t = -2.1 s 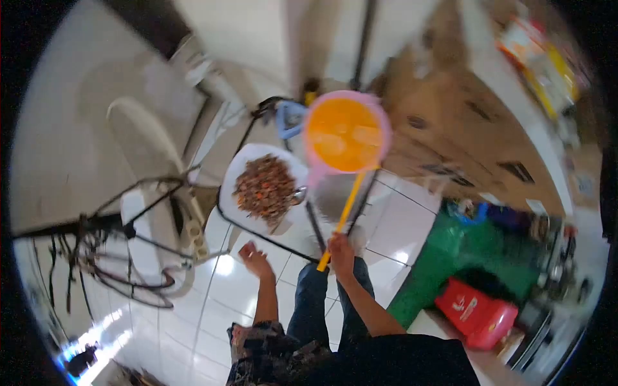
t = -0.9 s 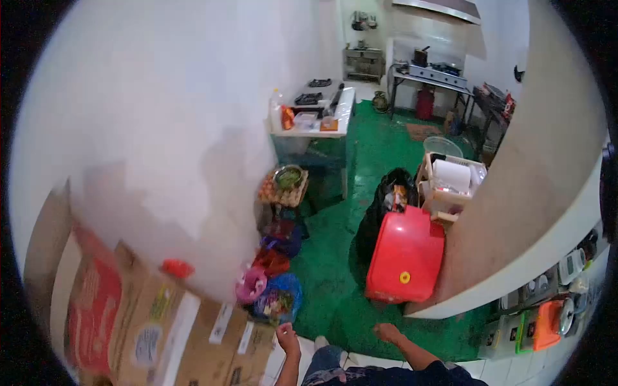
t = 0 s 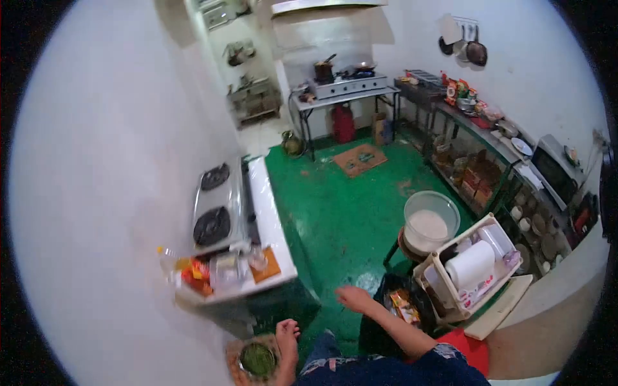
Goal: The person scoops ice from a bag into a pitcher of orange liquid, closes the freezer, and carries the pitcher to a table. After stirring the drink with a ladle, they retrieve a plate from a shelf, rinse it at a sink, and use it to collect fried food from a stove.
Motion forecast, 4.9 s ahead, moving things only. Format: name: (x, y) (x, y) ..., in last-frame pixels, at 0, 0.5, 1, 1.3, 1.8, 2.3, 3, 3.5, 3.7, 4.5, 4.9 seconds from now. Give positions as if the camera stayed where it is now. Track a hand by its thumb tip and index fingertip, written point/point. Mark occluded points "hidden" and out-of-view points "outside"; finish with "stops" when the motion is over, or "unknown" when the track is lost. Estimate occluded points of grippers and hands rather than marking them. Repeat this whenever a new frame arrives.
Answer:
large round white plate: hidden (518, 254) (518, 254) (518, 254) (518, 254) (518, 254) (519, 259) (521, 259) (520, 263) (494, 226) (501, 180)
left hand: (292, 321)/(292, 322) (329, 194)/(330, 196) (373, 135)/(373, 138) (427, 125)/(427, 128) (490, 172)/(489, 175) (503, 232)/(502, 233) (515, 248)/(514, 249) (517, 247)/(517, 248) (518, 251)/(518, 252) (493, 220)/(490, 226) (507, 187)/(503, 196)
right hand: (340, 301)/(338, 293) (390, 223)/(392, 222) (414, 150)/(416, 151) (440, 173)/(442, 176) (489, 200)/(489, 203) (504, 251)/(503, 253) (519, 267)/(519, 270) (523, 265)/(523, 268) (522, 273)/(524, 275) (488, 242)/(486, 249) (485, 181)/(482, 186)

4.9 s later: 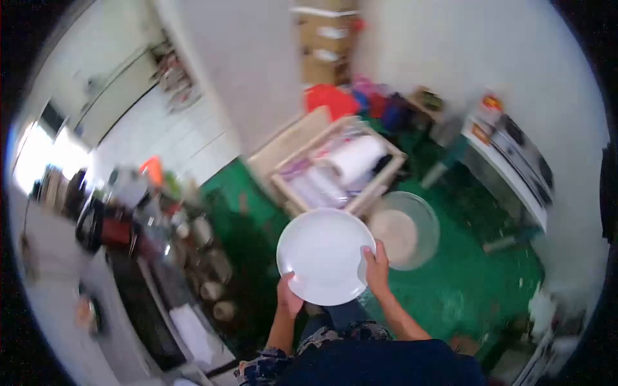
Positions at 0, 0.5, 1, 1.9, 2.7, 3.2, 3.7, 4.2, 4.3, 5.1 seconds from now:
large round white plate: (326, 257) (514, 310) (538, 328) (552, 347) hidden outside (347, 335) (238, 276) (232, 272) hidden
left hand: (293, 273)/(300, 264) (503, 288)/(502, 289) (540, 303)/(534, 307) (552, 331)/(548, 333) outside outside (378, 385)/(373, 381) (324, 354)/(313, 354) (318, 349)/(308, 350) (308, 332)/(300, 335)
right hand: (364, 250)/(367, 242) (520, 320)/(532, 316) (529, 345)/(531, 348) (538, 362)/(534, 367) outside outside (362, 323)/(358, 312) (251, 275)/(252, 267) (244, 271)/(244, 264) (237, 263)/(234, 264)

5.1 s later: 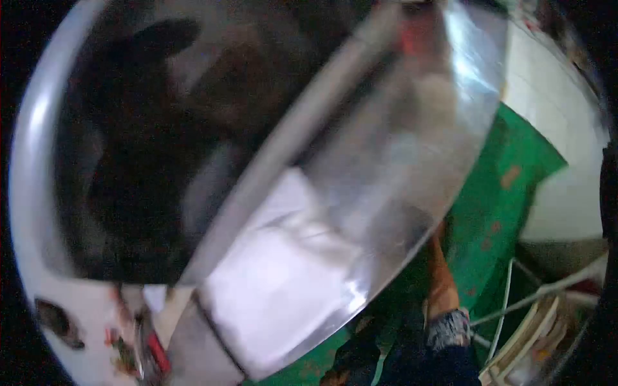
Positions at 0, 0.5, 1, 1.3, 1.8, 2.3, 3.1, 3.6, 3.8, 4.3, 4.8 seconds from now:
left hand: (357, 380)/(348, 366) outside outside outside unknown
right hand: (435, 209)/(430, 204) (375, 383)/(376, 374) outside outside unknown

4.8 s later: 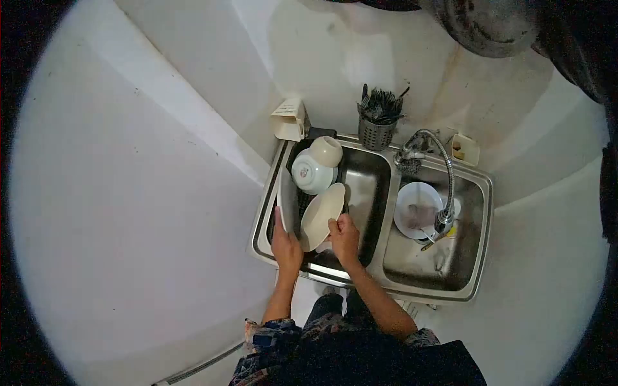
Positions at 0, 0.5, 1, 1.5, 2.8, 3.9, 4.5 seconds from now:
round cream plate: (323, 216) (333, 218) (357, 223) (380, 221) (387, 218) (370, 289) (394, 348)
squarish white plate: (288, 204) (274, 218) (289, 225) (317, 211) (297, 206) (279, 201) (311, 211)
left hand: (290, 231)/(276, 206) (260, 246)/(254, 221) (271, 256)/(270, 224) (303, 245)/(305, 214) (311, 236)/(291, 216) (286, 230)/(270, 210) (336, 237)/(303, 220)
right hand: (331, 217)/(333, 222) (348, 221)/(349, 225) (379, 238)/(378, 241) (401, 237)/(401, 243) (404, 241)/(404, 241) (370, 317)/(375, 311) (402, 376)/(401, 368)

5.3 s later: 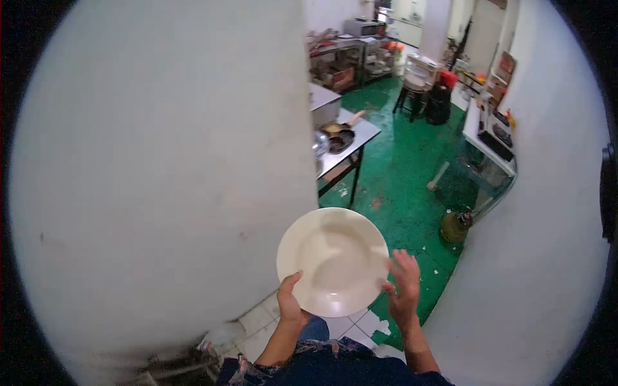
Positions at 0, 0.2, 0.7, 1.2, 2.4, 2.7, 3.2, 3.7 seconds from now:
round cream plate: (333, 262) (406, 211) (449, 130) (362, 80) (339, 67) (338, 63) (346, 61) (344, 66)
wire strainer with wooden handle: hidden (287, 65) (287, 65) (287, 65) (294, 53) (305, 44) (322, 58) (325, 58)
batch of golden fried fritters: hidden (284, 65) (284, 65) (284, 65) (289, 54) (303, 45) (321, 61) (330, 67)
left hand: (298, 271)/(310, 262) (377, 202)/(387, 204) (431, 124)/(434, 130) (359, 84)/(352, 86) (352, 67)/(339, 75) (353, 65)/(338, 70) (362, 62)/(344, 68) (362, 69)/(345, 76)
right hand: (378, 281)/(389, 258) (447, 225)/(451, 214) (481, 139)/(481, 139) (384, 41)/(381, 36) (325, 32)/(321, 33) (340, 25)/(331, 24) (349, 33)/(340, 29) (352, 37)/(346, 30)

